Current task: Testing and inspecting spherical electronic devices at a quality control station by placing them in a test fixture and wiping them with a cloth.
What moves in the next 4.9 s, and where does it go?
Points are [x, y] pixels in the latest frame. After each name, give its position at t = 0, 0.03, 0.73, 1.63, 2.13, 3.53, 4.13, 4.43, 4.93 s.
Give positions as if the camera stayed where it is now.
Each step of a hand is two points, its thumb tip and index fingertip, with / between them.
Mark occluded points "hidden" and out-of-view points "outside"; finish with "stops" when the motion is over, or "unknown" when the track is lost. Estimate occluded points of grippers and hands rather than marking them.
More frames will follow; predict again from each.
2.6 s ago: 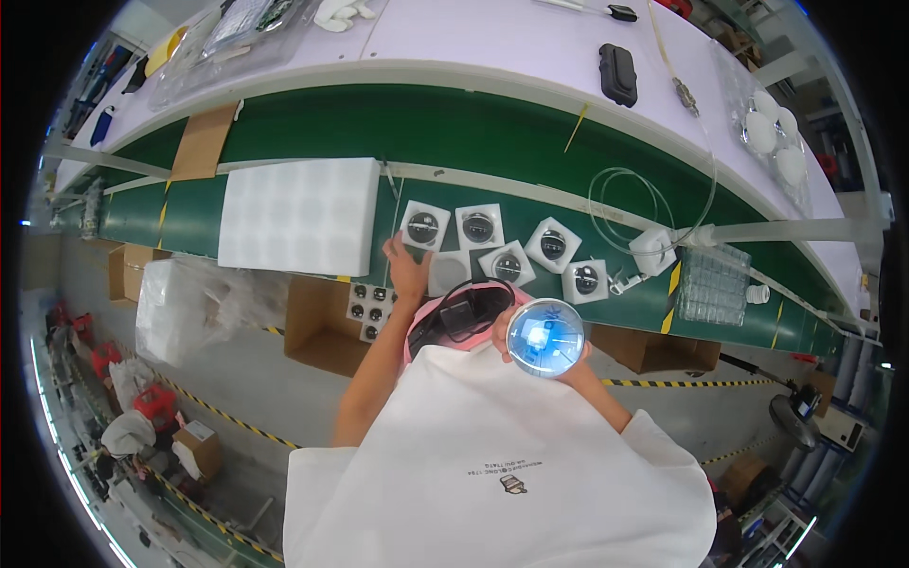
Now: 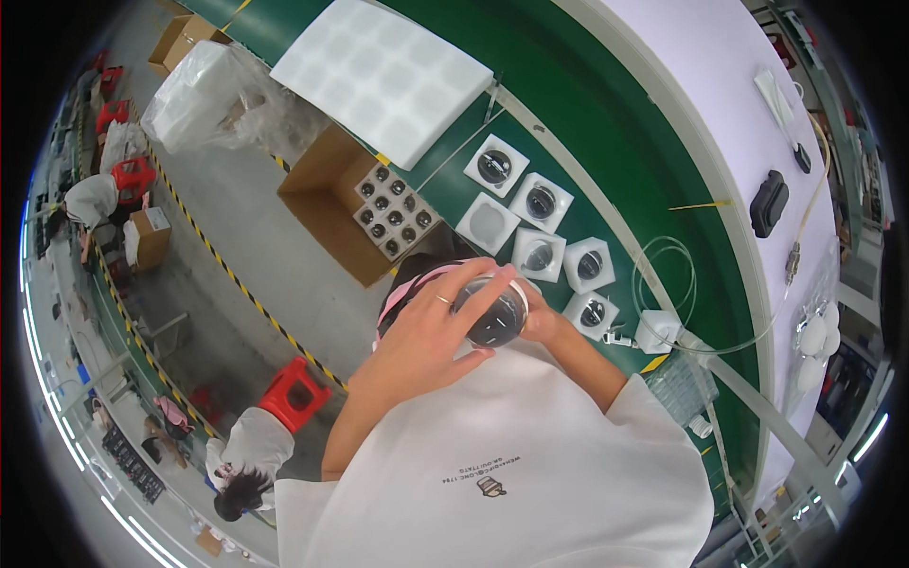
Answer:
left hand: [487, 356]/[513, 278] [489, 354]/[513, 273] [497, 343]/[499, 242] [496, 334]/[497, 244] [499, 335]/[501, 248] [499, 333]/[503, 248] [499, 332]/[499, 247] [498, 331]/[492, 244] [497, 329]/[487, 248]
right hand: [532, 324]/[467, 277] [531, 321]/[468, 274] [526, 305]/[466, 271] [532, 311]/[470, 268] [533, 313]/[470, 268] [536, 312]/[472, 266] [536, 313]/[473, 267] [532, 308]/[467, 265] [522, 317]/[452, 268]

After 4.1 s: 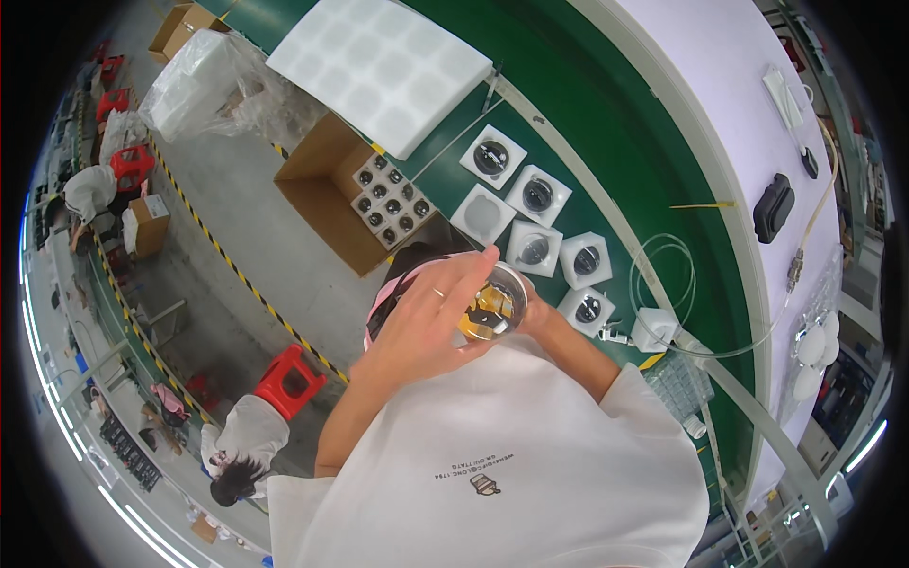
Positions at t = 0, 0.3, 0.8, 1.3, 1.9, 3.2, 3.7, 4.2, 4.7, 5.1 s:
glossy spherical display device: [490, 301] [485, 299] [480, 301] [503, 280] [536, 265] [491, 279] [484, 276] [488, 271] [484, 215] [486, 219]
left hand: [487, 329]/[487, 244] [486, 328]/[479, 241] [485, 326]/[474, 244] [486, 328]/[476, 232] [469, 279]/[479, 240] [486, 314]/[486, 227] [485, 317]/[488, 223] [489, 306]/[503, 213] [485, 238]/[494, 173] [491, 235]/[493, 186]
right hand: [526, 311]/[464, 261] [521, 306]/[458, 259] [510, 316]/[442, 262] [552, 292]/[470, 254] [588, 278]/[502, 238] [536, 282]/[473, 253] [526, 280]/[461, 250] [525, 271]/[460, 250] [547, 205]/[558, 187] [551, 209]/[569, 189]

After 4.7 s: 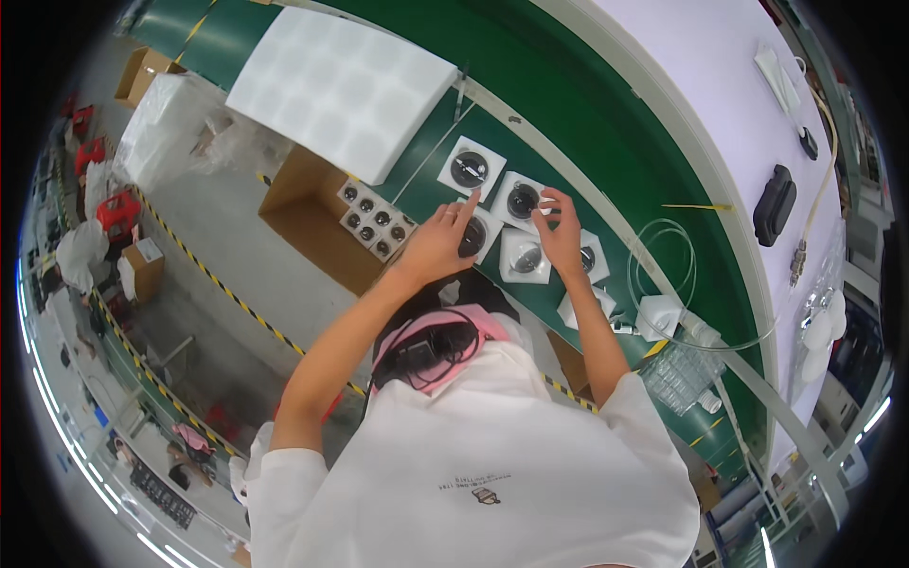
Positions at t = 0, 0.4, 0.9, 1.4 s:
left hand: [473, 258]/[473, 191] [481, 249]/[476, 200] [472, 237]/[468, 200] [495, 252]/[484, 214]
right hand: [533, 213]/[542, 192] [538, 214]/[555, 191] [523, 226]/[529, 166] [529, 215]/[544, 163]

